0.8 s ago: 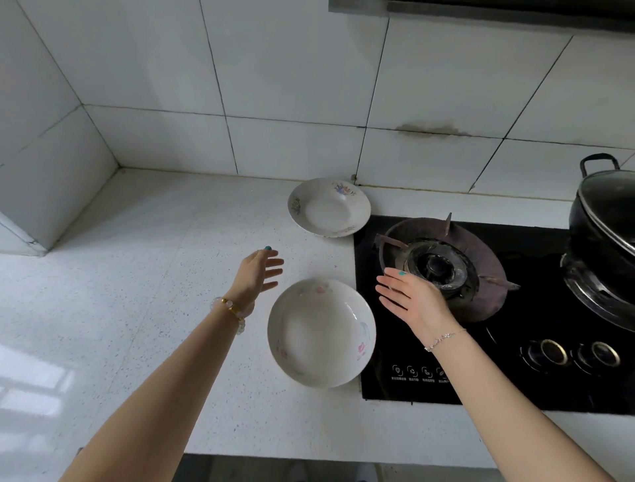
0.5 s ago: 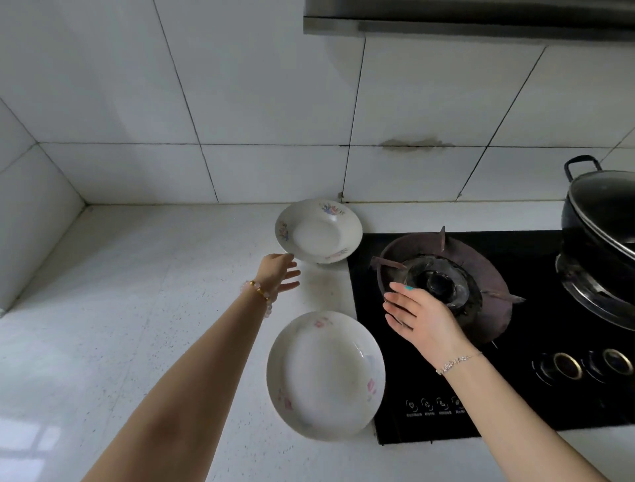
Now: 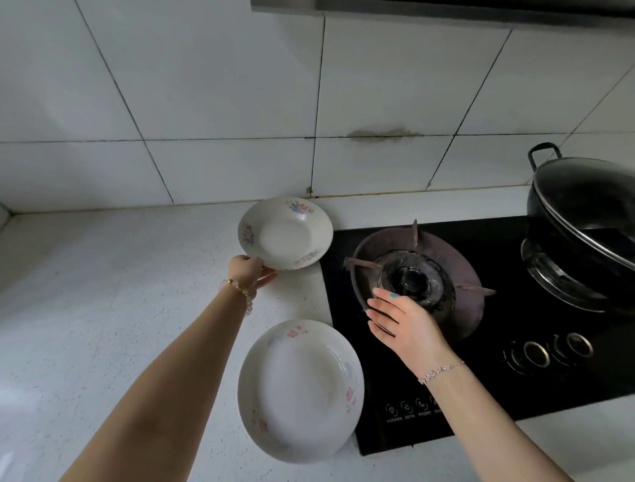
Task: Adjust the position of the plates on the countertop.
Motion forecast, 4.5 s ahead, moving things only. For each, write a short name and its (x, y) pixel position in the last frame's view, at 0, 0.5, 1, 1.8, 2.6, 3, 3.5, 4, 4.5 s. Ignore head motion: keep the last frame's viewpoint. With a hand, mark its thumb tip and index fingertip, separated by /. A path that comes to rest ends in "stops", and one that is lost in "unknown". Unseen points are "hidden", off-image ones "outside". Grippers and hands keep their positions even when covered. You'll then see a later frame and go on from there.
small white floral plate: (286, 234) (273, 249) (292, 272) (293, 275) (293, 275) (293, 275) (293, 275) hidden hidden
left hand: (262, 269)/(266, 260) (252, 287)/(247, 266) (257, 308)/(258, 285) (268, 271)/(277, 272) (227, 335)/(253, 334) (191, 449)/(230, 423) unknown
right hand: (388, 296)/(371, 290) (386, 300)/(371, 294) (389, 309)/(374, 304) (397, 300)/(380, 294) (374, 309)/(356, 309) (355, 338)/(340, 353) unknown

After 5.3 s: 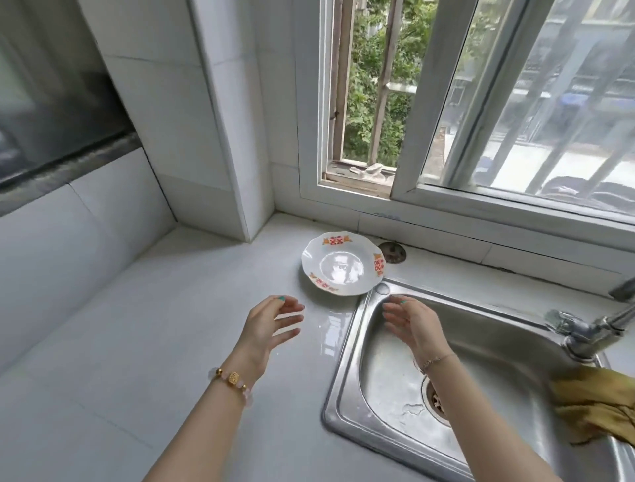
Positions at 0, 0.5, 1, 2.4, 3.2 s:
white scalloped plate with red-orange pattern: (343, 263) (343, 263) (342, 262) (338, 269) (334, 281)
left hand: (283, 301)/(297, 303) (280, 257)/(290, 261) (283, 267)/(293, 271) (280, 270)/(290, 275) (278, 275)/(290, 275)
right hand: (399, 305)/(387, 298) (385, 270)/(384, 269) (379, 276)/(381, 272) (372, 295)/(374, 291) (379, 300)/(380, 299)

